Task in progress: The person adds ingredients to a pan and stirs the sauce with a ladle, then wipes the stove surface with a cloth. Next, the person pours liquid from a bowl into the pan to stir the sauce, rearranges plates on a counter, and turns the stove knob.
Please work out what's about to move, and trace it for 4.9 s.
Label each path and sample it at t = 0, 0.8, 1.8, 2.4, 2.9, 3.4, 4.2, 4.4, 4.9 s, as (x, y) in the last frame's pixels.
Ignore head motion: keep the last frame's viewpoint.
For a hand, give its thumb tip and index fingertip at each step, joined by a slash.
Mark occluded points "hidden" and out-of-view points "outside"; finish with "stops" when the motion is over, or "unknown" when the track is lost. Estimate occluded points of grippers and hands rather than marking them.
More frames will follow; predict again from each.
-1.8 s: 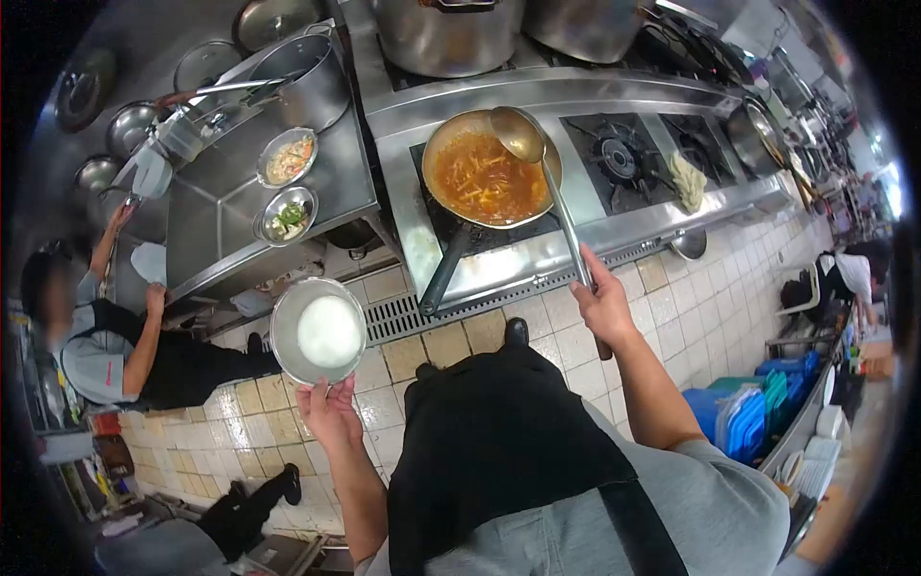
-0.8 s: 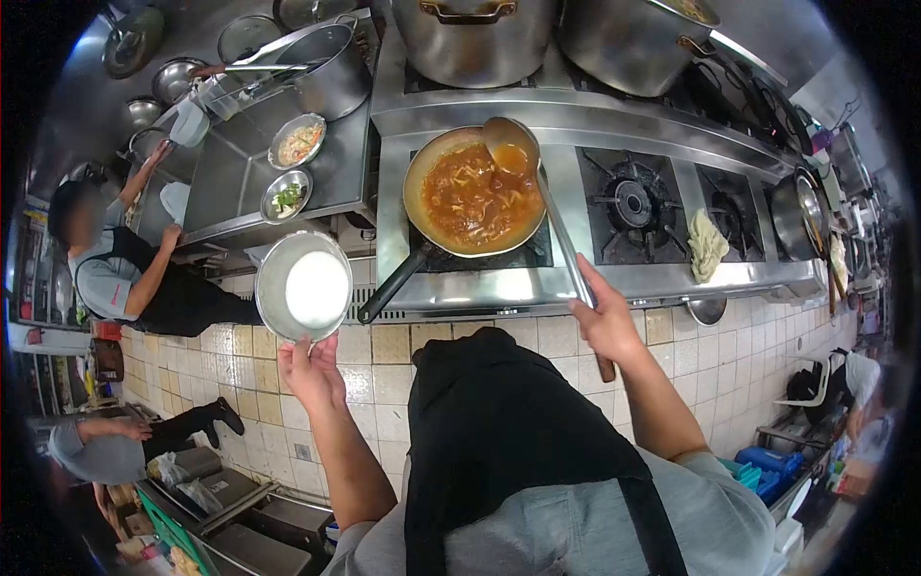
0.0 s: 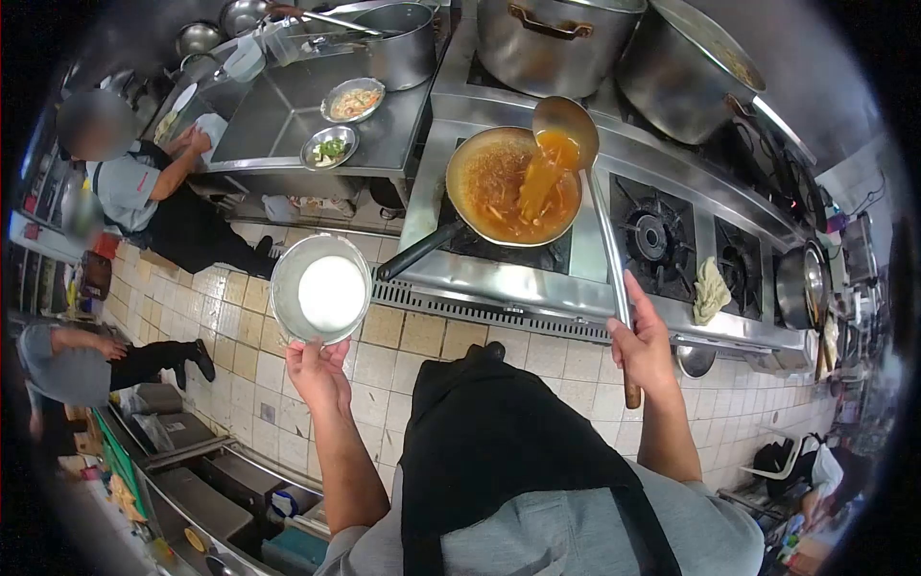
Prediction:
long steel ladle with wooden grip: (606, 238) (590, 212) (602, 251) (577, 239) (613, 240) (542, 235) (531, 247) (528, 251) (518, 262)
metal bowl of white slurry: (321, 289) (393, 495) outside hidden hidden hidden outside stops
small steel bowl: (330, 147) (330, 147) (330, 147) (330, 147) (330, 147) (330, 147) (330, 147) (372, 143) (499, 142)
left hand: (315, 337)/(306, 340) (422, 521)/(419, 526) outside (524, 557)/(526, 554) (425, 420)/(425, 423) (328, 271)/(330, 272) unknown
right hand: (613, 325)/(627, 276) (622, 270)/(616, 229) (608, 287)/(605, 253) (592, 271)/(587, 235) (650, 289)/(632, 256) (568, 291)/(568, 257) unknown

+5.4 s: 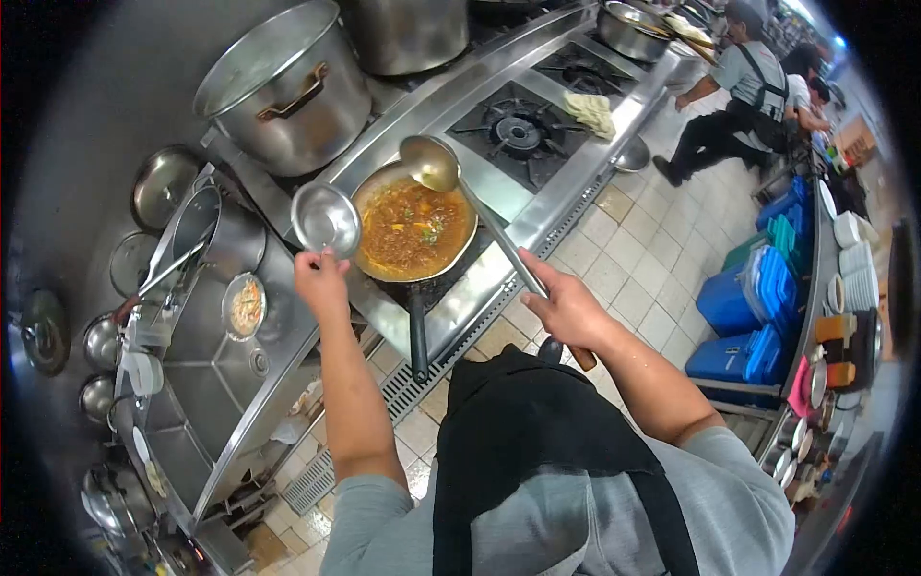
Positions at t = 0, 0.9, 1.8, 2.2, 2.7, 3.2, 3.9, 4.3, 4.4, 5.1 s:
long steel ladle with wooden grip: (499, 238) (489, 282) hidden hidden hidden hidden hidden hidden hidden hidden
small steel bowl: (325, 220) (363, 254) (635, 171) (719, 133) (672, 164) (713, 123) (757, 140) (773, 152) (778, 153) (785, 158)
small round white plate: hidden hidden (868, 275) (868, 275) (868, 275) (868, 275) (865, 274) (871, 265) (871, 260) (823, 253)
left hand: (329, 250)/(323, 259) (343, 297)/(339, 301) (632, 174)/(626, 172) (707, 125)/(705, 123) (675, 155)/(671, 153) (710, 115)/(708, 111) (755, 133)/(753, 130) (770, 142)/(769, 139) (774, 143)/(773, 139) (782, 147)/(781, 146)
right hand: (527, 304)/(524, 261) (600, 338)/(608, 337) (717, 313)/(715, 318) (760, 315)/(756, 325) (836, 251)/(836, 258) (863, 268)/(866, 273) (865, 266)/(866, 264) (875, 248)/(876, 250) (876, 241)/(878, 244) (830, 226)/(834, 227)

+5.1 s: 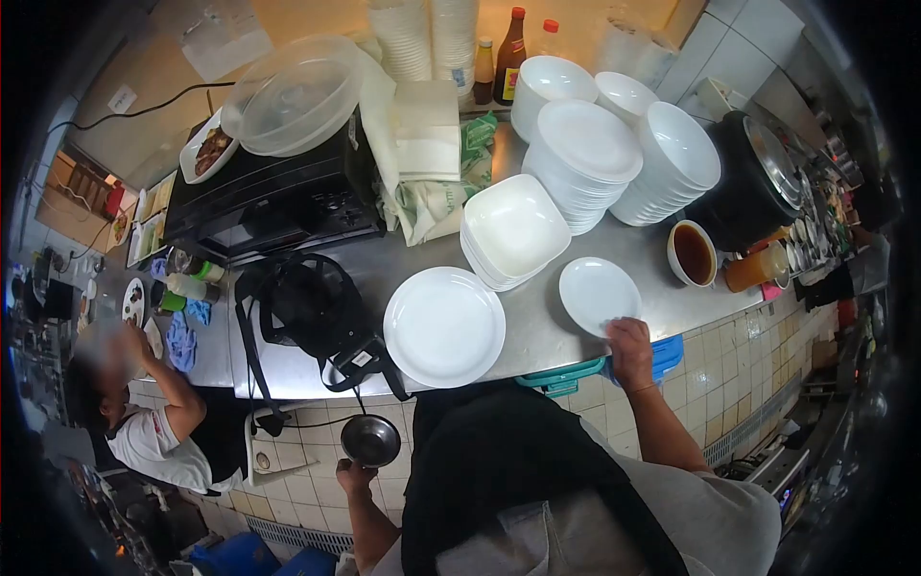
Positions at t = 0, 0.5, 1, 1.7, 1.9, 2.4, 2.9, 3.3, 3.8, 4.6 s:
small steel bowl: (370, 439) (385, 477) (390, 501) (376, 484) (384, 493) (383, 479) (384, 442) (391, 469) (406, 463) (404, 468)
white paper napkin: (426, 130) (426, 130) (426, 130) (427, 153) (426, 155) (542, 211) (603, 280) (600, 283) (630, 282) (630, 282)
deep white serving bowl: (682, 144) (682, 144) (682, 144) (682, 144) (682, 144) (682, 144) (682, 144) (682, 144) (682, 144) (709, 193)
left hand: (367, 462)/(360, 461) (385, 493)/(375, 497) (397, 520)/(389, 520) (376, 505)/(370, 509) (382, 512)/(377, 515) (377, 495)/(373, 498) (373, 458)/(364, 465) (386, 483)/(380, 486) (404, 482)/(396, 487) (401, 488)/(394, 492)
right hand: (614, 338)/(612, 328) (509, 213)/(512, 201) (426, 166)/(431, 159) (436, 166)/(437, 163) (434, 160)/(435, 160) (589, 228)/(589, 225) (602, 312)/(605, 312) (598, 306)/(597, 292) (683, 172)/(687, 156) (760, 227)/(746, 219)

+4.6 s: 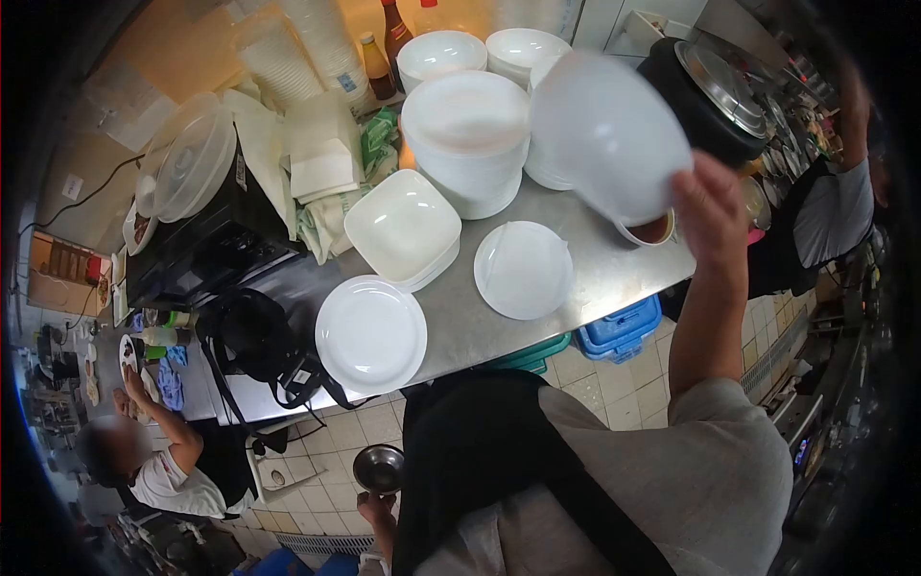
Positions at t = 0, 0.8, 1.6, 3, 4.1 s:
small steel bowl: (380, 469) (362, 455) (439, 413) (662, 375) (719, 320)
deep white serving bowl: (610, 138) (532, 252) (532, 252) (532, 252) hidden
left hand: (379, 488)/(374, 493) (363, 474)/(357, 475) (428, 417)/(424, 412) (657, 360)/(656, 355) (717, 310)/(718, 305)
right hand: (680, 169)/(659, 162) (531, 323)/(535, 299) (587, 520)/(589, 519) (530, 513)/(528, 510) (711, 474)/(706, 473)

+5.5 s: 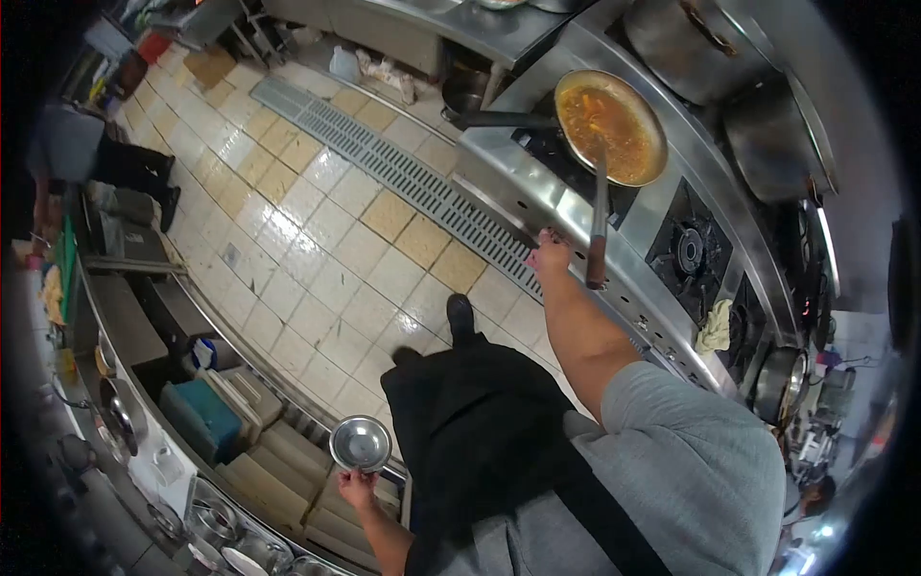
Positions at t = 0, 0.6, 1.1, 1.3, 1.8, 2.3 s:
small steel bowl: (360, 444) (326, 442) (332, 448) (331, 445) stops
left hand: (353, 467)/(348, 472) (320, 464)/(314, 468) stops

